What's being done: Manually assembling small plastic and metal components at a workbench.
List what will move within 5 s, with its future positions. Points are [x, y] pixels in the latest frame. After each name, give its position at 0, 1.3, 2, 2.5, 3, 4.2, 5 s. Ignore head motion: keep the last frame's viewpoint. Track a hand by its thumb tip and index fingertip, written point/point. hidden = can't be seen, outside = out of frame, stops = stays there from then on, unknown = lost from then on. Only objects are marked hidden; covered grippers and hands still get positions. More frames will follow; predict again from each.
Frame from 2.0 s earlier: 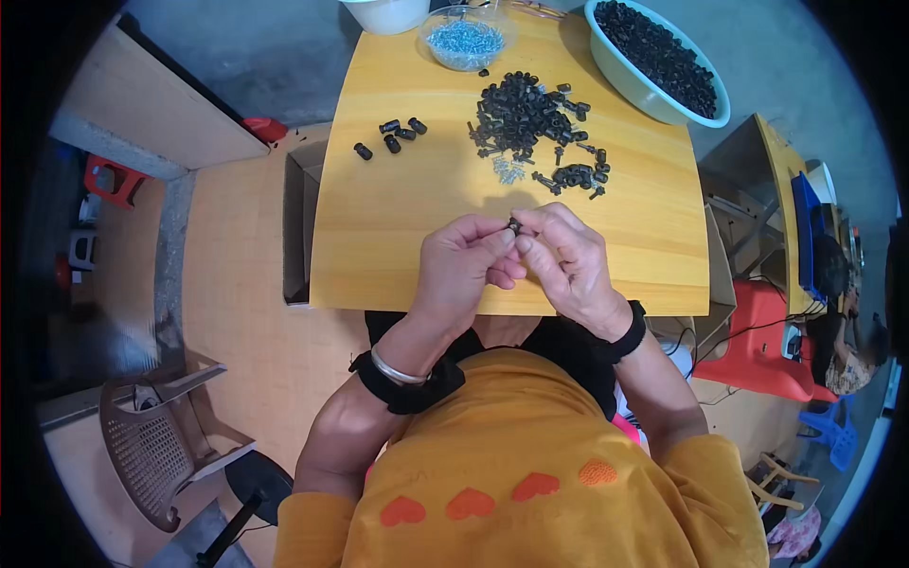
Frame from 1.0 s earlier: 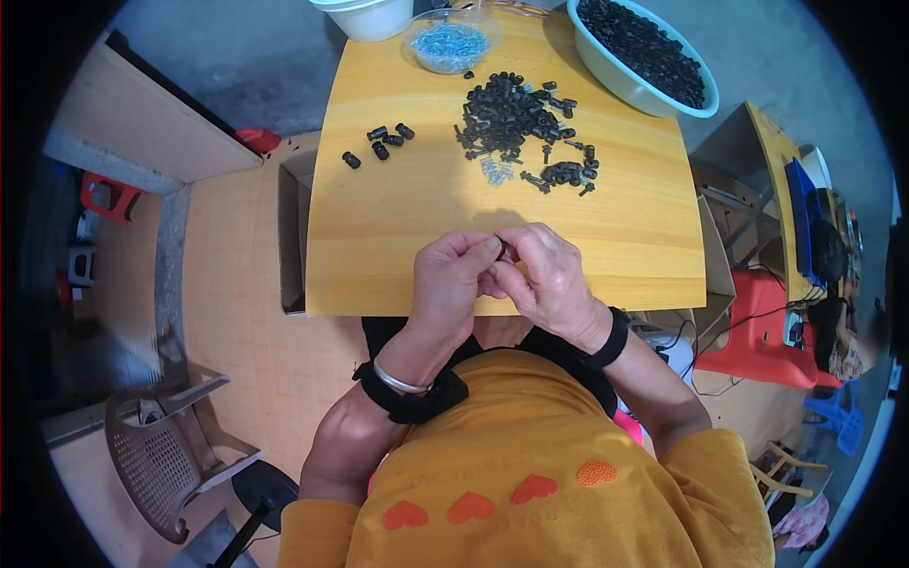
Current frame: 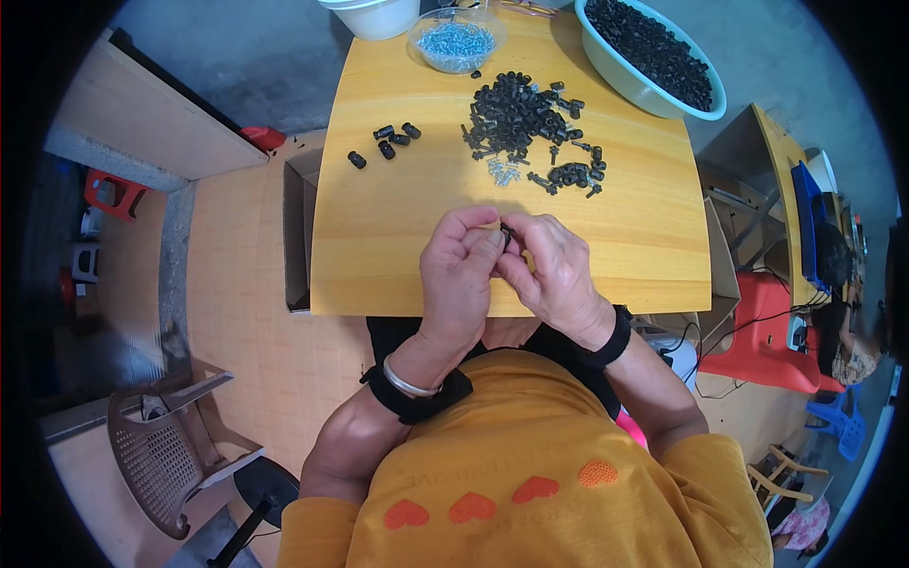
black plastic cord lock: [506, 233] [405, 190] [403, 157] stops
black plastic cord lock barrel: hidden hidden [572, 114] [543, 173] [534, 229] [484, 225] [499, 219]
small metal spring: hidden hidden hidden hidden hidden [510, 165] [513, 194]
left hand: [500, 231]/[495, 210] [398, 189]/[404, 184] [407, 183]/[409, 177] [499, 199]/[500, 188] [521, 230]/[525, 223] [486, 231]/[489, 225] [497, 228]/[500, 217]
right hand: [507, 255]/[509, 220] [589, 200]/[587, 190] [587, 111]/[582, 105] [552, 181]/[537, 169] [546, 237]/[545, 227] [526, 165]/[520, 162] [524, 195]/[521, 193]

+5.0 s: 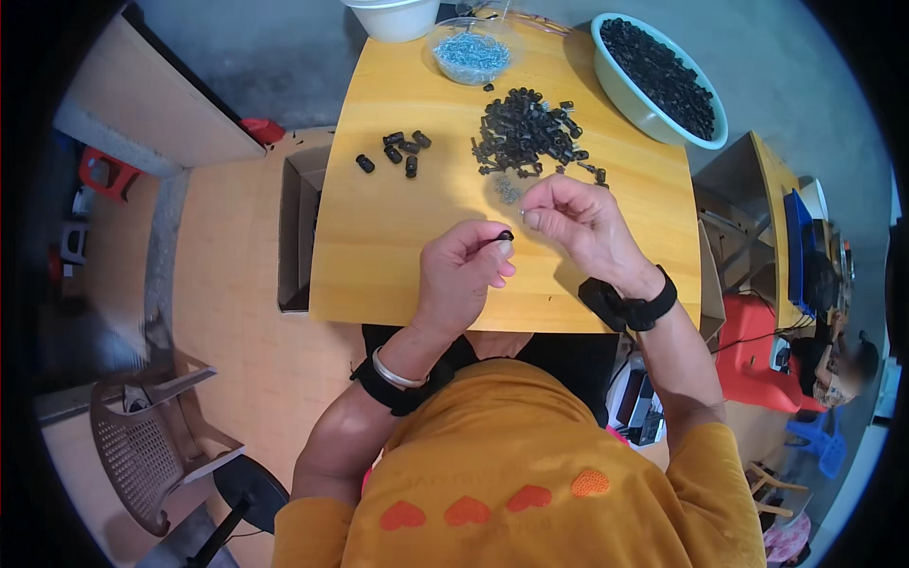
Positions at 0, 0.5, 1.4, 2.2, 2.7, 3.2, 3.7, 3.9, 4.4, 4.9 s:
black plastic cord lock barrel: [506, 236] [521, 261] [523, 260] [501, 236] stops
small metal spring: [523, 213] [526, 259] hidden hidden hidden hidden hidden hidden hidden hidden
left hand: [504, 244]/[507, 234] [523, 271]/[523, 256] [519, 264]/[526, 257] [501, 240]/[505, 238] stops
right hand: [533, 214]/[530, 212] [537, 257]/[535, 258] [550, 257]/[527, 250] [617, 170]/[611, 164] [594, 155]/[582, 145] [593, 166]/[581, 157] [587, 159]/[569, 147] [601, 159]/[590, 147] [588, 161]/[585, 159] [574, 165]/[570, 159]

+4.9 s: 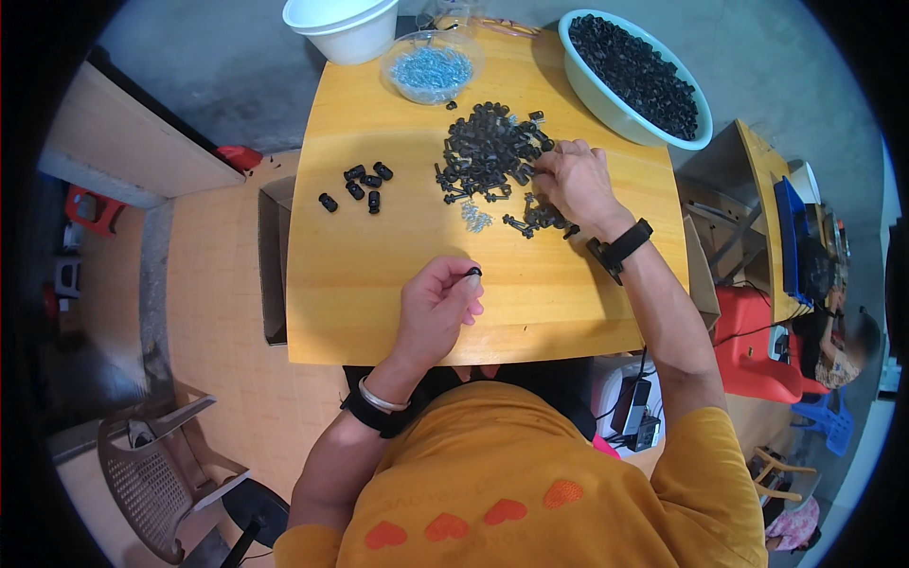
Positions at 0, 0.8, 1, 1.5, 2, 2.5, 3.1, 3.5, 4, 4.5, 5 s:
black plastic cord lock barrel: [473, 271] [491, 277] [490, 287] [495, 296] [496, 298] [489, 296] [493, 296] [487, 293] [484, 303] [450, 261] hidden
black plastic plunger: [537, 173] [503, 276] [502, 294] [512, 276] [500, 284] [491, 289] [495, 293] [488, 289] hidden hidden hidden
left hand: [474, 279]/[476, 272] [492, 286]/[497, 277] [487, 292]/[494, 285] [494, 302]/[498, 292] [494, 305]/[498, 291] [485, 301]/[494, 291] [486, 300]/[493, 300] [482, 296]/[487, 300] [477, 296]/[482, 304] [443, 265]/[451, 271] [333, 212]/[338, 207]
right hand: [547, 181]/[543, 174] [513, 277]/[500, 264] [514, 296]/[502, 282] [519, 283]/[514, 271] [511, 290]/[506, 275] [503, 295]/[497, 279] [506, 300]/[499, 291] [494, 314]/[496, 291] [488, 315]/[492, 296] [479, 319]/[480, 281] [593, 224]/[589, 215]

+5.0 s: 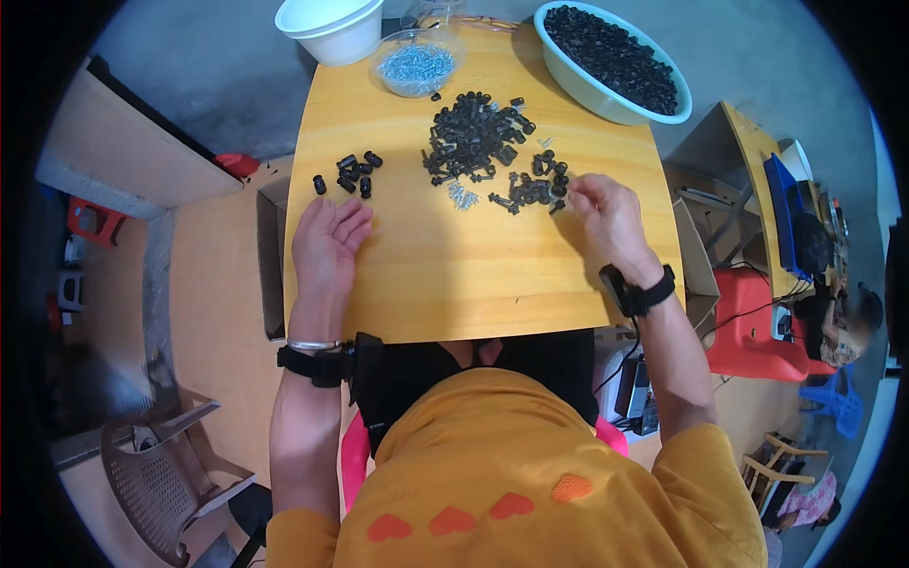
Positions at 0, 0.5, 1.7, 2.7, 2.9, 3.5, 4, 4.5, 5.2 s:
black plastic cord lock barrel: hidden hidden hidden [477, 218] [462, 245] [441, 250] [440, 245] [451, 240] [460, 268]
small metal spring: [545, 142] [545, 142] [545, 142] [545, 142] [545, 142] [545, 142] [546, 141] [553, 146] [463, 258]
small black plastic piece: hidden hidden hidden hidden [472, 248] [492, 218] [472, 212] stops
left hand: [326, 200]/[332, 197] [351, 200]/[352, 193] [385, 219]/[392, 216] [454, 241]/[460, 228] [454, 247]/[463, 238] [435, 233]/[441, 238] [431, 230]/[444, 235] [440, 235]/[451, 234] [443, 259]/[462, 248]
right hand: [578, 199]/[573, 190] [559, 147]/[555, 145] [554, 154]/[560, 154] [484, 226]/[487, 223] [463, 253]/[464, 243] [503, 219]/[507, 215] [561, 144]/[555, 141] [561, 150]/[558, 148] [481, 258]/[476, 257]

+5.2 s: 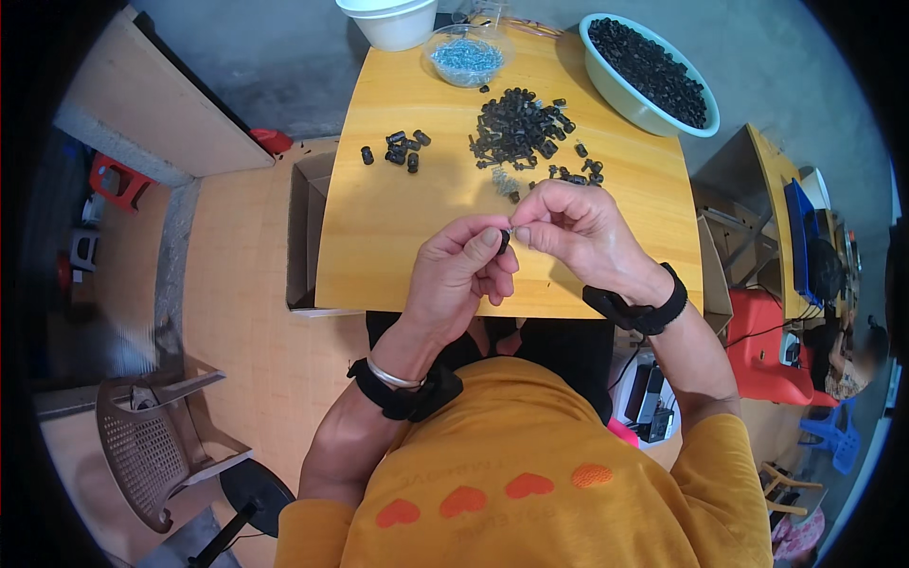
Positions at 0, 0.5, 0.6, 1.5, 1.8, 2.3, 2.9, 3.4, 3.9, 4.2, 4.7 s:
black plastic cord lock barrel: [504, 240] [481, 237] [484, 237] [494, 239] [498, 240] [505, 246] [510, 243] [510, 247] [512, 245] [507, 246] [507, 252]
small metal spring: [510, 229] [499, 255] [498, 250] [498, 243] [502, 238] hidden hidden hidden hidden [511, 235] hidden
left hand: [489, 229]/[507, 222] [468, 225]/[482, 226] [472, 225]/[484, 225] [475, 233]/[483, 232] [485, 241]/[493, 236] [492, 240]/[497, 238] [499, 240]/[505, 237] [504, 248]/[511, 250] [508, 244]/[519, 247] [503, 247]/[511, 250] [505, 250]/[509, 249]
right hand: [526, 231]/[521, 230] [516, 255]/[515, 252] [514, 252]/[513, 248] [510, 241]/[511, 242] [512, 239]/[512, 234] [513, 258]/[506, 231] [510, 257]/[510, 231] [514, 260]/[513, 233] [515, 263]/[518, 236] [525, 257]/[523, 235] [520, 265]/[519, 243]

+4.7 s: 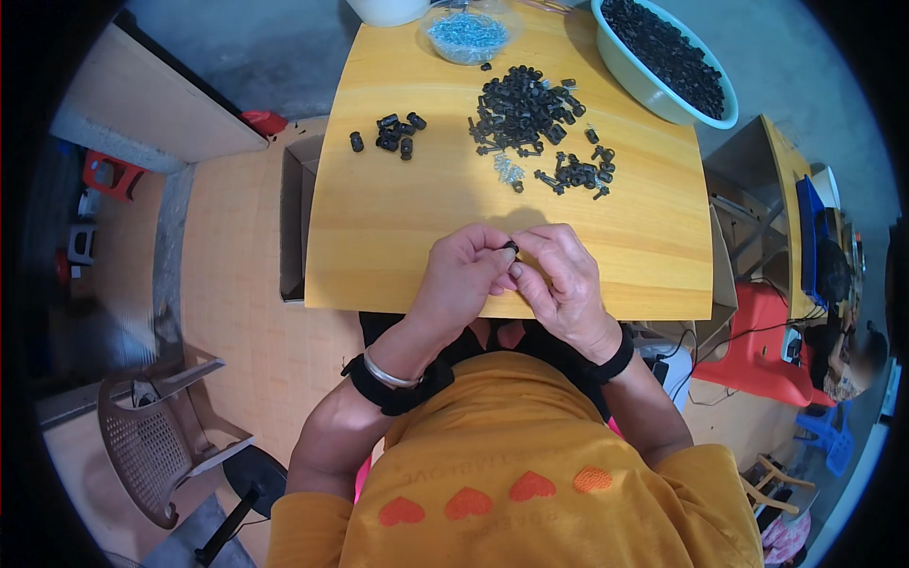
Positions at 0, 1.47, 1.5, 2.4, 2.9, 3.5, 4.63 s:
black plastic cord lock barrel: [510, 248] [515, 245] [515, 244] [444, 213] [457, 222] [491, 245] hidden
small metal spring: hidden [518, 236] [519, 232] [460, 174] [470, 208] [493, 242] hidden
left hand: [508, 246]/[512, 244] [509, 248]/[517, 239] [508, 248]/[516, 238] [439, 214]/[447, 210] [451, 226]/[462, 220] [491, 252]/[496, 244] unknown
right hand: [523, 264]/[523, 241] [529, 269]/[530, 229] [530, 268]/[531, 228] [474, 177]/[474, 171] [478, 207]/[480, 209] [499, 244]/[501, 245] [529, 185]/[528, 179]

